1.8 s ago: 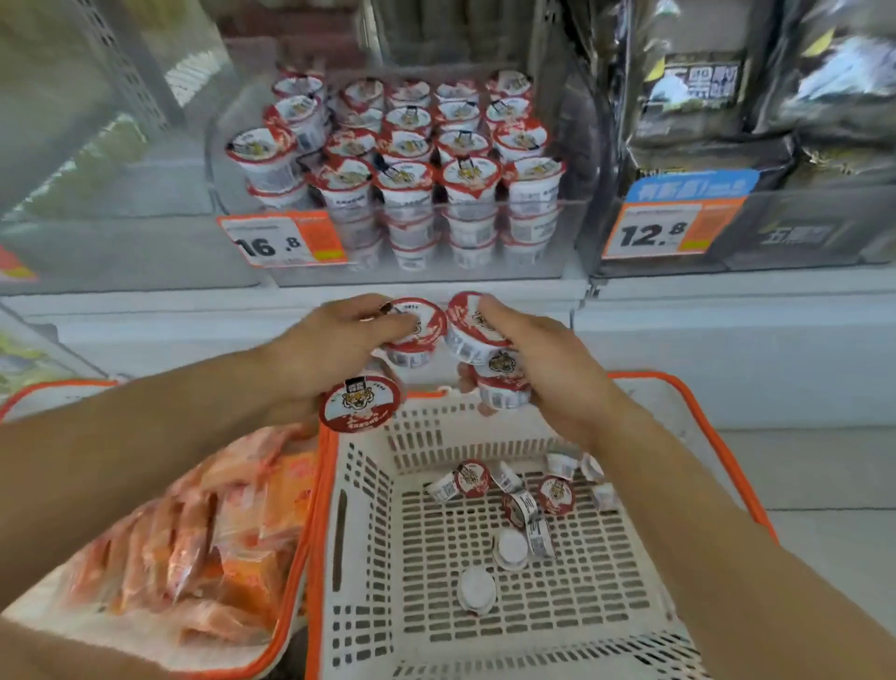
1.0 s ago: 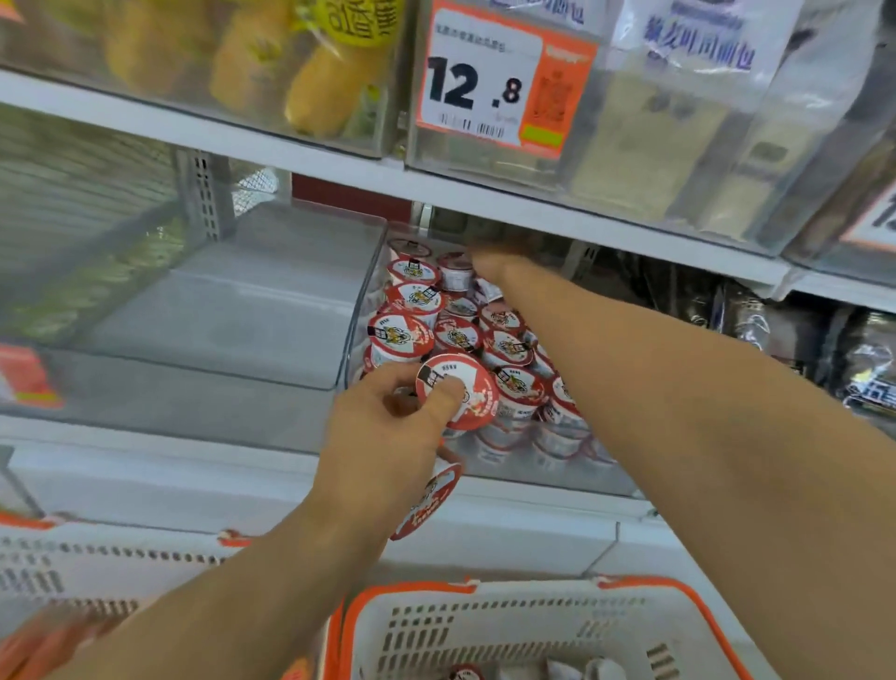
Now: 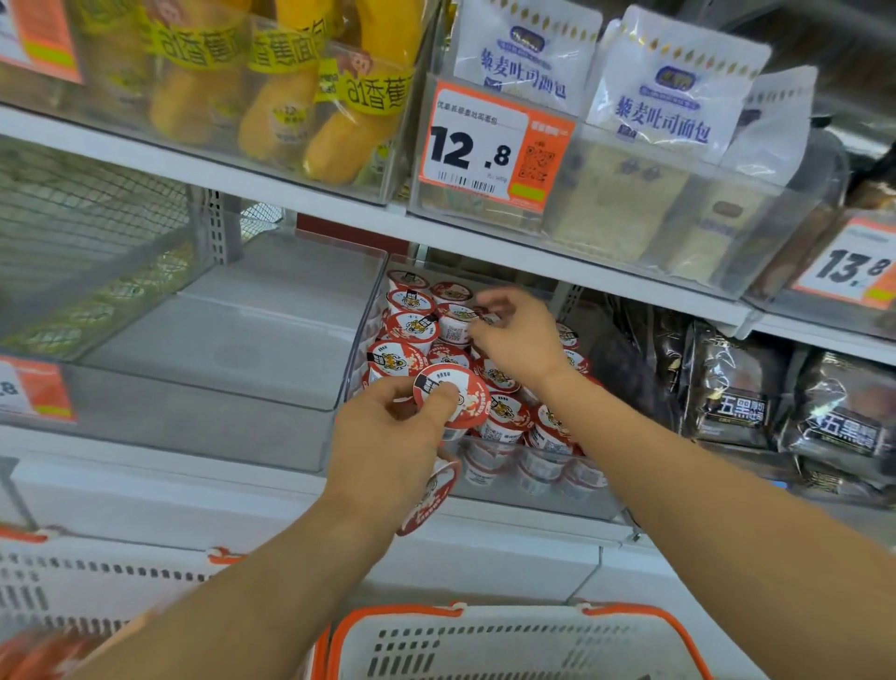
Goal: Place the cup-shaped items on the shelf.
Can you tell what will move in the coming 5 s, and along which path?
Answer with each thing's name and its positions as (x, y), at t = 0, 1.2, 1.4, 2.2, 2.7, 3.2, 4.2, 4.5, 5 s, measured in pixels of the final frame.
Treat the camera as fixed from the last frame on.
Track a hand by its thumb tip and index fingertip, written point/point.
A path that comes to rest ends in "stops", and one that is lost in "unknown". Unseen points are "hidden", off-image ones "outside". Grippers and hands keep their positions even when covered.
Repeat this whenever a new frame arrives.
small white cup with red tiger lid: (451, 397) (487, 367) (469, 382) (456, 384) stops
small white cup with red tiger lid: (428, 495) (452, 355) (455, 338) stops
left hand: (457, 372)/(445, 386) (478, 307)/(471, 323) (444, 364)/(423, 330) (440, 412)/(430, 304) (437, 406)/(417, 316) (436, 399)/(418, 316) (480, 659)/(474, 667) outside outside
right hand: (468, 326)/(472, 300) (469, 398)/(472, 330) (456, 396)/(455, 345) (426, 415)/(436, 321) (462, 408)/(463, 355) (433, 411)/(452, 362) (524, 648)/(521, 627) outside outside

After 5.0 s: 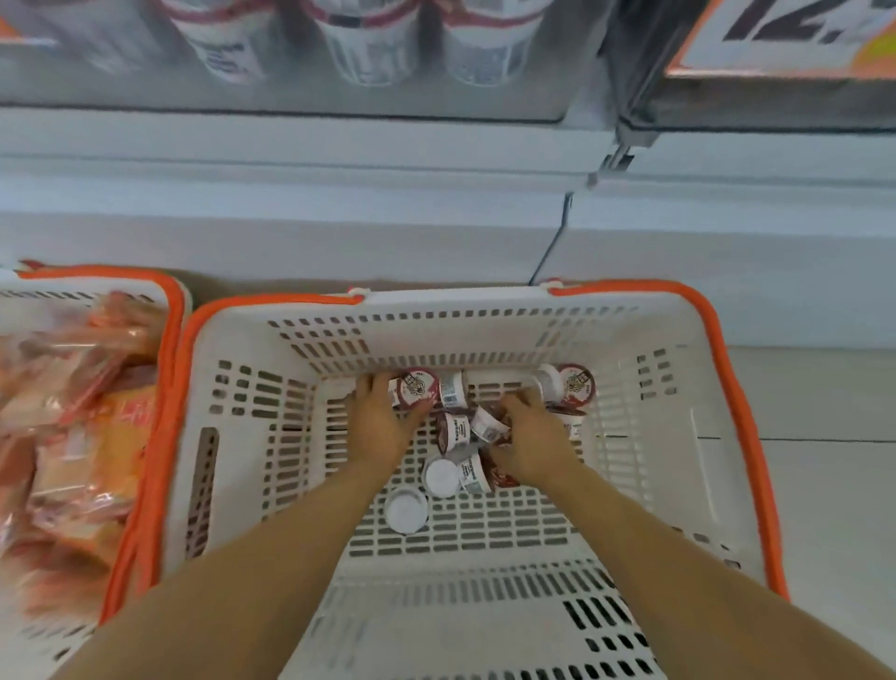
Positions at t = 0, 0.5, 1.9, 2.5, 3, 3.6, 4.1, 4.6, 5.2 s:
small white cup with red tiger lid: (417, 388) (421, 407) (383, 496) (372, 520) (365, 510) hidden hidden hidden hidden
small white cup with red tiger lid: hidden hidden (358, 542) (352, 564) (329, 549) outside outside outside hidden
small white cup with red tiger lid: (454, 430) (454, 430) (439, 495) (430, 513) (427, 446) hidden outside outside outside
small white cup with red tiger lid: (501, 471) (506, 460) (471, 517) (475, 530) (455, 482) hidden outside outside hidden
left hand: (430, 405)/(400, 378) (409, 422)/(400, 423) (382, 497)/(371, 500) (373, 519)/(360, 521) (363, 495)/(351, 533) unknown
right hand: (487, 445)/(498, 409) (498, 488)/(484, 410) (420, 482)/(445, 458) (422, 516)/(439, 486) (414, 450)/(420, 433) unknown

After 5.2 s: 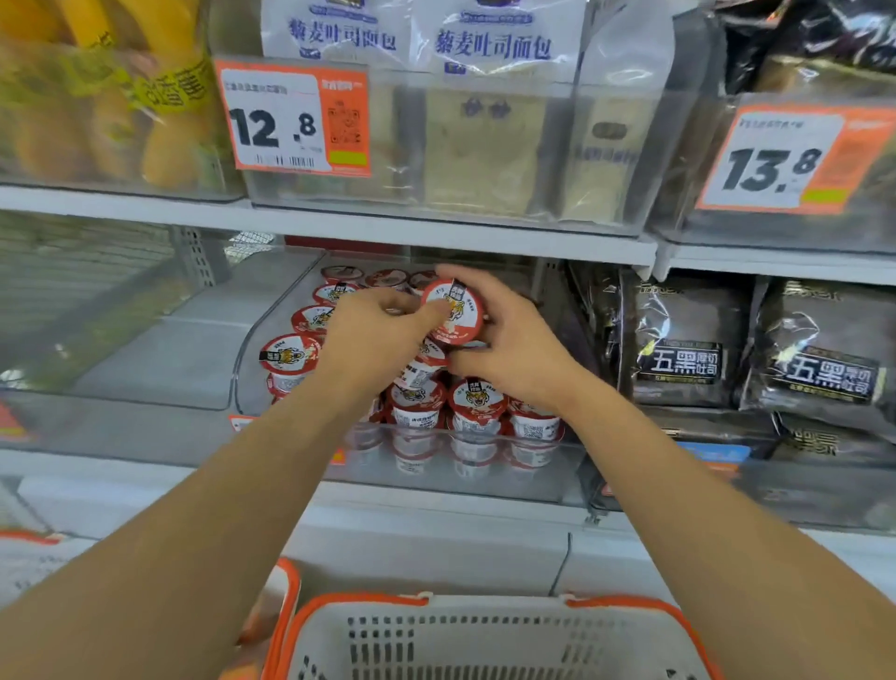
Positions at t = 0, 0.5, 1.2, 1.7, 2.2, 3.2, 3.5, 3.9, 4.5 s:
small white cup with red tiger lid: (454, 311) (418, 326) (424, 361) (422, 375) stops
small white cup with red tiger lid: (420, 365) (446, 332) (441, 327) (430, 337) stops
left hand: (449, 295)/(435, 307) (438, 297)/(423, 300) (436, 318)/(415, 325) (423, 331)/(397, 315) (409, 347)/(395, 315) (413, 347)/(393, 309) stops
right hand: (449, 367)/(438, 279) (419, 365)/(446, 304) (443, 351)/(446, 305) (441, 352)/(434, 324) (404, 347)/(405, 323) (431, 296)/(421, 283) (422, 296)/(421, 273) (424, 297)/(416, 284) (397, 300)/(389, 298)

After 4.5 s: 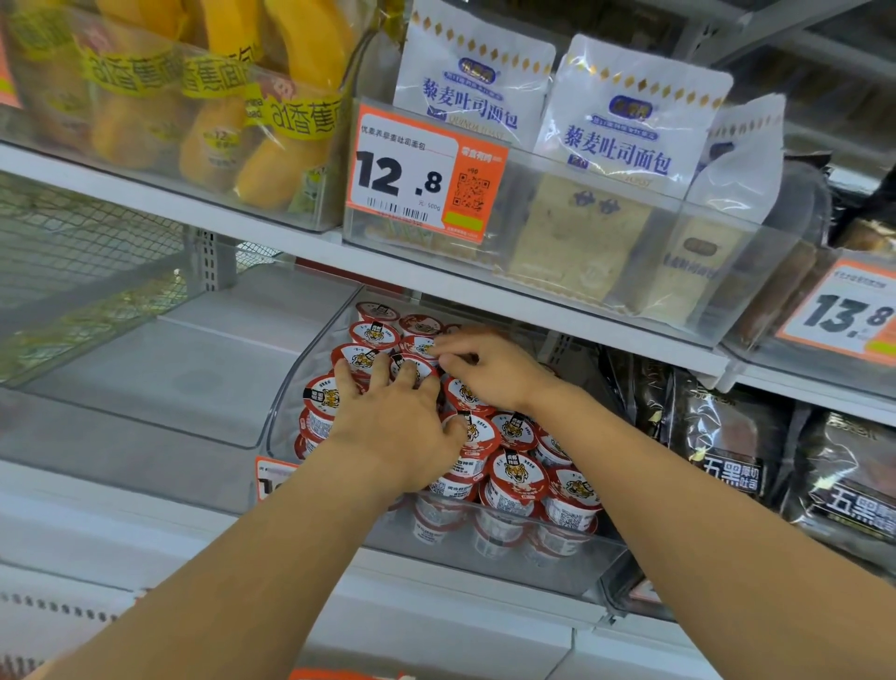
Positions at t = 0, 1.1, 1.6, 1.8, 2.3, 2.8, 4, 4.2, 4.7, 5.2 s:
small white cup with red tiger lid: hidden hidden outside outside outside outside outside outside (687, 652) (546, 601)
small white cup with red tiger lid: hidden hidden outside outside outside outside outside outside (610, 679) (605, 630)
left hand: (464, 410)/(436, 360) (463, 376)/(448, 375) outside outside outside outside outside outside (518, 660)/(500, 597) (506, 628)/(502, 619)
right hand: (439, 354)/(427, 347) (530, 427)/(522, 408) outside outside outside outside outside outside (602, 662)/(598, 578) (568, 566)/(521, 568)

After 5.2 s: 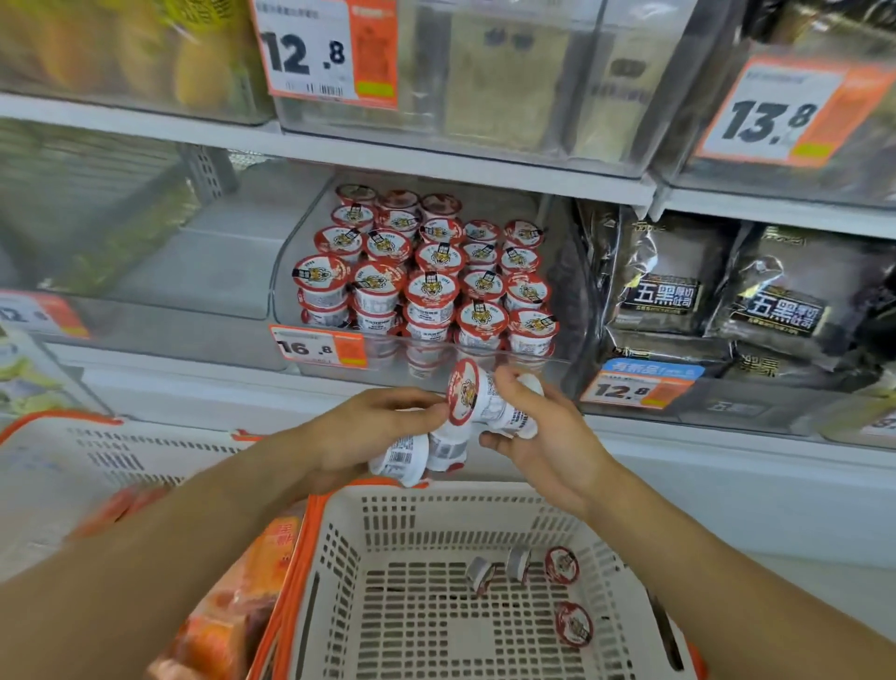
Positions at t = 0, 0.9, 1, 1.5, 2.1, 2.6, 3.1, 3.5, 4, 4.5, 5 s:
small white cup with red tiger lid: (400, 458) (405, 468) (406, 473) (403, 413) (405, 363) (426, 377) (436, 373) (437, 360) (440, 327) (436, 232) (476, 234)
small white cup with red tiger lid: (476, 394) (469, 429) (469, 433) (502, 305) (489, 220) stops
small white cup with red tiger lid: (447, 446) (443, 470) (443, 476) (434, 376) (429, 354) (440, 367) (443, 362) (441, 345) (516, 281) (513, 255) hidden
small white cup with red tiger lid: (518, 408) (524, 426) (514, 436) (550, 334) (526, 262) (515, 227) (519, 229) (523, 228) (523, 228) (523, 228) hidden
left hand: (453, 415)/(459, 414) (459, 434)/(458, 430) (460, 438)/(456, 434) (434, 355)/(427, 342) (458, 354)/(451, 328) (474, 365)/(459, 351) (477, 357)/(461, 345) (476, 343)/(459, 314) (437, 291)/(434, 302) (482, 242)/(435, 222) (502, 268)/(461, 193)
right hand: (490, 370)/(475, 382) (482, 441)/(479, 405) (465, 467)/(471, 402) (495, 322)/(510, 293) (475, 214)/(498, 216) (491, 236)/(512, 225) (521, 236)/(525, 223) (469, 260)/(474, 266) (502, 281)/(528, 277) (508, 268)/(526, 253) (476, 249)/(482, 217)

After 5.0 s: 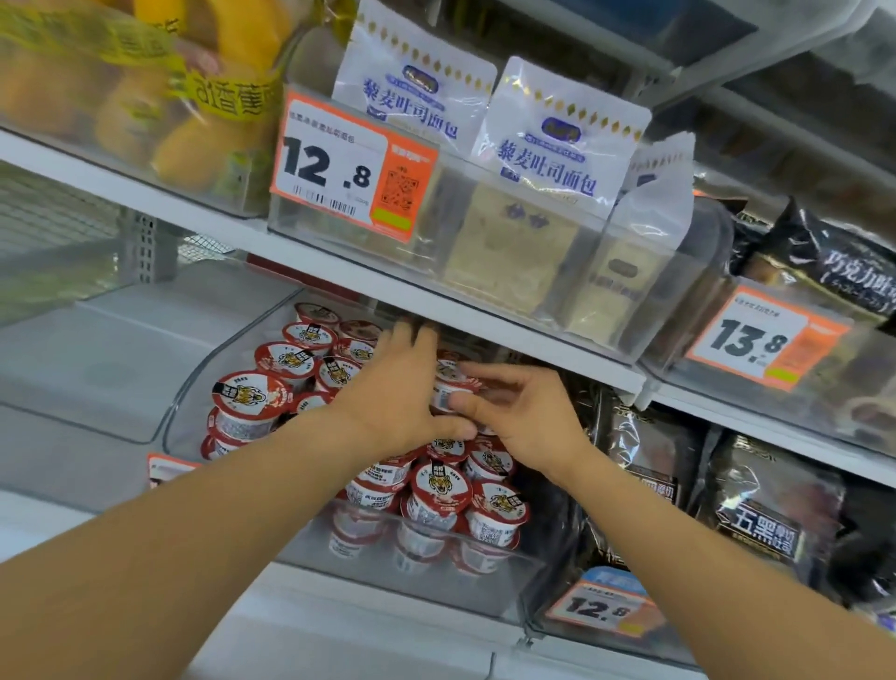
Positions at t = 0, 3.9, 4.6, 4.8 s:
left hand: (477, 429)/(439, 340) (435, 418)/(422, 370) (554, 547)/(535, 562) outside
right hand: (449, 402)/(457, 368) (462, 409)/(460, 380) outside outside

